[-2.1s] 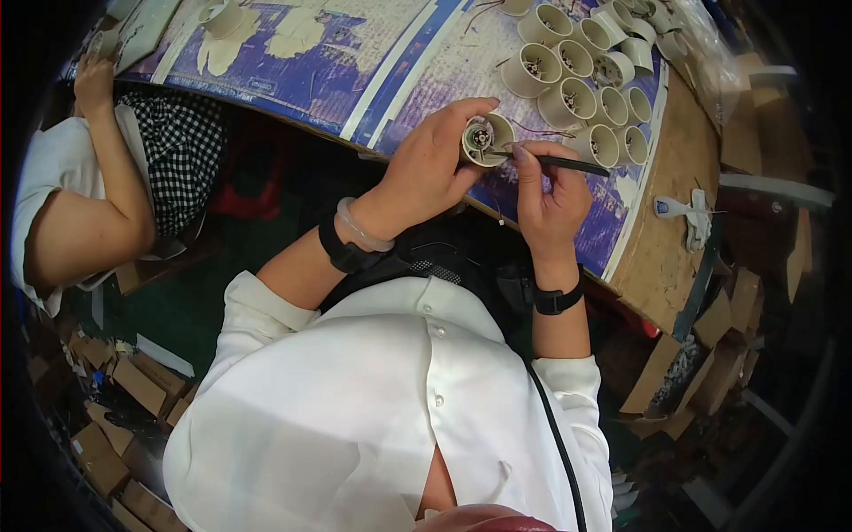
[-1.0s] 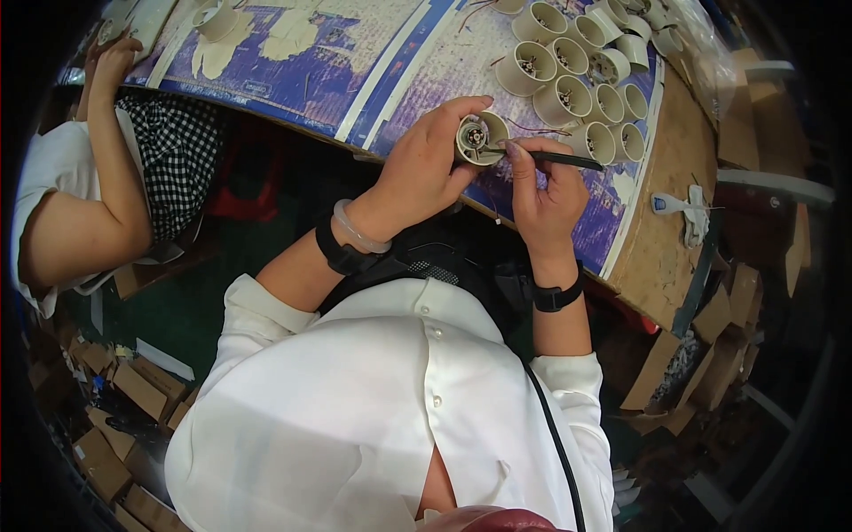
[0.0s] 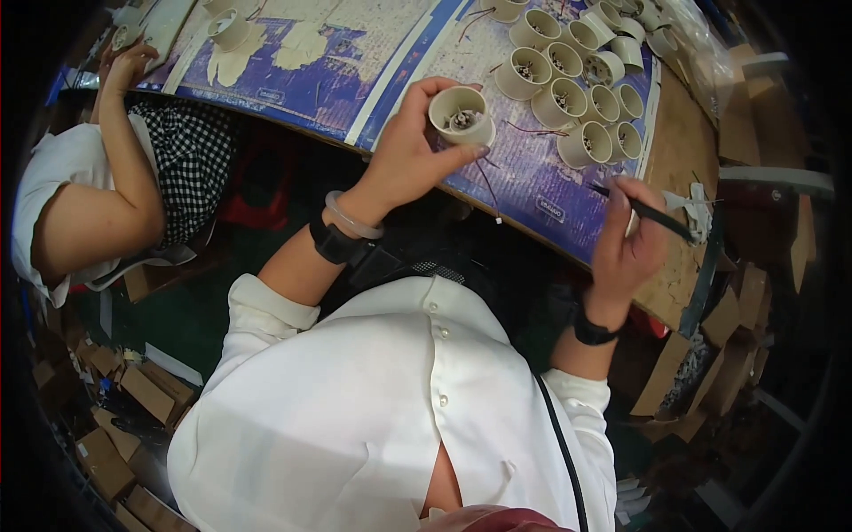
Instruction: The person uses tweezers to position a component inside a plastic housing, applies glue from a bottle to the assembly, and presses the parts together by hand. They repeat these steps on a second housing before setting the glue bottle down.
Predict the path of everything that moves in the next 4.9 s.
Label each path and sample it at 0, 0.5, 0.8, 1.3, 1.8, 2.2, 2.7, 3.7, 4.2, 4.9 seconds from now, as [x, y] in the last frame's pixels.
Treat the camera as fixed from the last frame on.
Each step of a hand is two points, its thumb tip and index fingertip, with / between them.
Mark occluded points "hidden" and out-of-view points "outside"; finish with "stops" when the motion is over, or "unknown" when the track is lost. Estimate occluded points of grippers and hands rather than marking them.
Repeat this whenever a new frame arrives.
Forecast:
cream plastic housing with wires: [461, 117] [478, 117] [490, 128] [476, 109] [471, 110] [455, 110] [472, 133] [469, 133] [462, 124] [458, 120]
black tweezers: [643, 210] [584, 215] [590, 224] stops
left hand: [476, 147]/[462, 93] [462, 103]/[491, 94] [449, 102]/[504, 104] [485, 128]/[482, 85] [495, 147]/[462, 78] [477, 141]/[450, 83] [478, 158]/[469, 106] [474, 153]/[474, 104] [475, 149]/[464, 96] [475, 152]/[456, 97]
right hand: [614, 188]/[617, 183] [585, 200]/[589, 187] [489, 154]/[517, 115] [510, 164]/[540, 138] [492, 166]/[508, 153] [544, 190]/[565, 166] [588, 153]/[611, 135] [517, 176]/[521, 196] [619, 169]/[614, 173] [627, 161]/[629, 157]

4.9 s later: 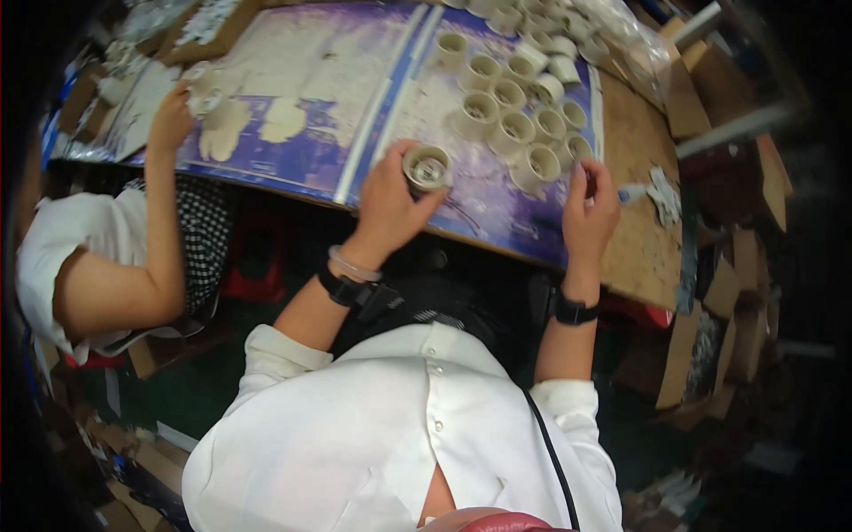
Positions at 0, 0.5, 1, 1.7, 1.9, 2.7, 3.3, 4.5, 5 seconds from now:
cream plastic housing with wires: [426, 169] [427, 181] [429, 182] [429, 175] [433, 179] [439, 175] [442, 181] hidden [444, 182]
small white glue bottle: [632, 193] [632, 193] [632, 193] [636, 199] [635, 193] [554, 214] [537, 212] [527, 206] [526, 205]
right hand: [577, 166]/[580, 162] [533, 179]/[552, 155] [530, 188]/[540, 148] [628, 197]/[643, 191] [627, 192]/[635, 182] [569, 205]/[567, 198] [532, 199]/[538, 196] [525, 191]/[530, 192] [525, 193]/[528, 191]

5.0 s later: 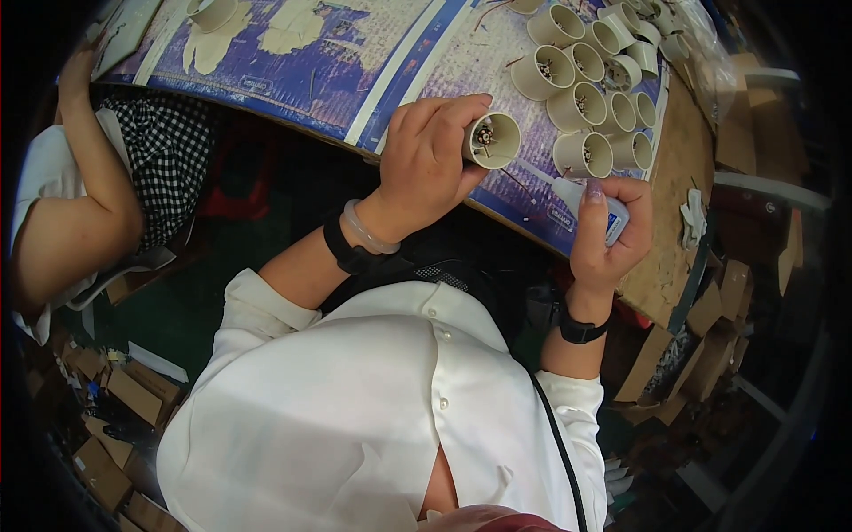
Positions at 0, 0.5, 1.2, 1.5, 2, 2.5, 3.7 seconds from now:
cream plastic housing with wires: [491, 140] [491, 139] [491, 139] [491, 139] [490, 139] [490, 139] [465, 122]
small white glue bottle: [591, 207] [592, 208] [591, 205] [590, 204] [589, 204] [588, 204] [661, 230]
left hand: [483, 157]/[488, 105] [483, 155]/[487, 105] [483, 155]/[486, 105] [484, 155]/[487, 106] [482, 157]/[486, 107] [481, 156]/[485, 107] [474, 151]/[444, 82]
right hand: [590, 190]/[594, 189] [592, 190]/[596, 189] [590, 181]/[594, 188] [588, 181]/[594, 186] [585, 185]/[590, 186] [584, 185]/[589, 188] [679, 230]/[664, 205]

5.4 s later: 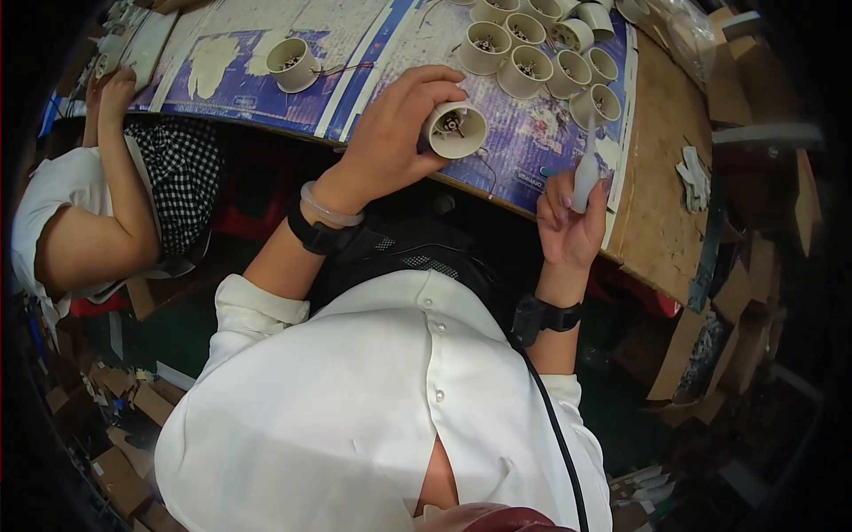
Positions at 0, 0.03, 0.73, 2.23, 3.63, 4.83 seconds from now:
cream plastic housing with wires: [454, 130] [454, 131] [435, 117] [457, 114] [456, 111] [453, 119]
small white glue bottle: [586, 180] [582, 179] [643, 173] [625, 166] stops
left hand: [457, 147]/[464, 91] [458, 146]/[465, 92] [453, 148]/[438, 84] [434, 82]/[484, 108] [457, 137]/[449, 85] [463, 142]/[446, 85]
right hand: [604, 180]/[580, 158] [603, 179]/[578, 157] [642, 165]/[643, 152] [492, 136]/[501, 125] [497, 147]/[504, 130] [491, 142]/[493, 133]

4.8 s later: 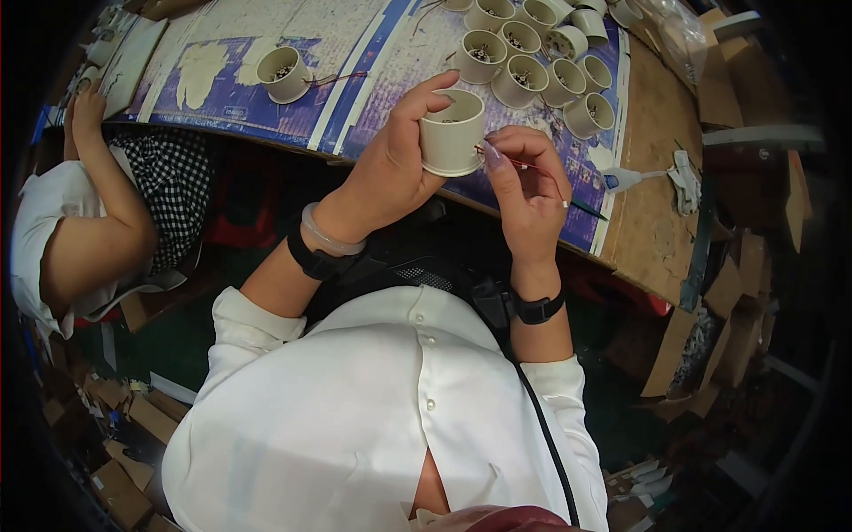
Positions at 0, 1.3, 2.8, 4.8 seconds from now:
cream plastic housing with wires: [451, 133] [453, 118] [434, 123] [443, 122]
black tweezers: [580, 206] hidden [549, 185] [513, 127]
left hand: [460, 155]/[445, 98] [444, 134]/[461, 106] [441, 147]/[429, 88] [443, 151]/[442, 91]
right hand: [489, 157]/[491, 147] [482, 118]/[481, 104] [572, 205]/[568, 181] [469, 124]/[469, 119]

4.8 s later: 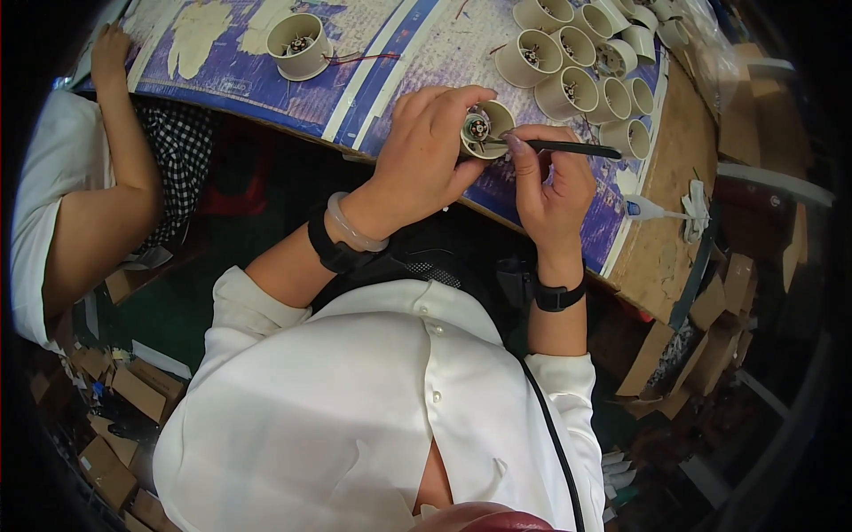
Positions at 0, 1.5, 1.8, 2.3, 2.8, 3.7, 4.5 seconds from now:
cream plastic housing with wires: [486, 129] hidden [486, 129] [486, 132] [485, 130] [478, 124] [424, 84]
black tweezers: [556, 146] [556, 141] [554, 139] [563, 145] [551, 151] [598, 204] hidden
right hand: [515, 138]/[516, 133] [515, 137]/[516, 133] [513, 137]/[514, 132] [519, 140]/[522, 133] [510, 141]/[513, 137] [608, 208]/[612, 194] [538, 73]/[540, 58]

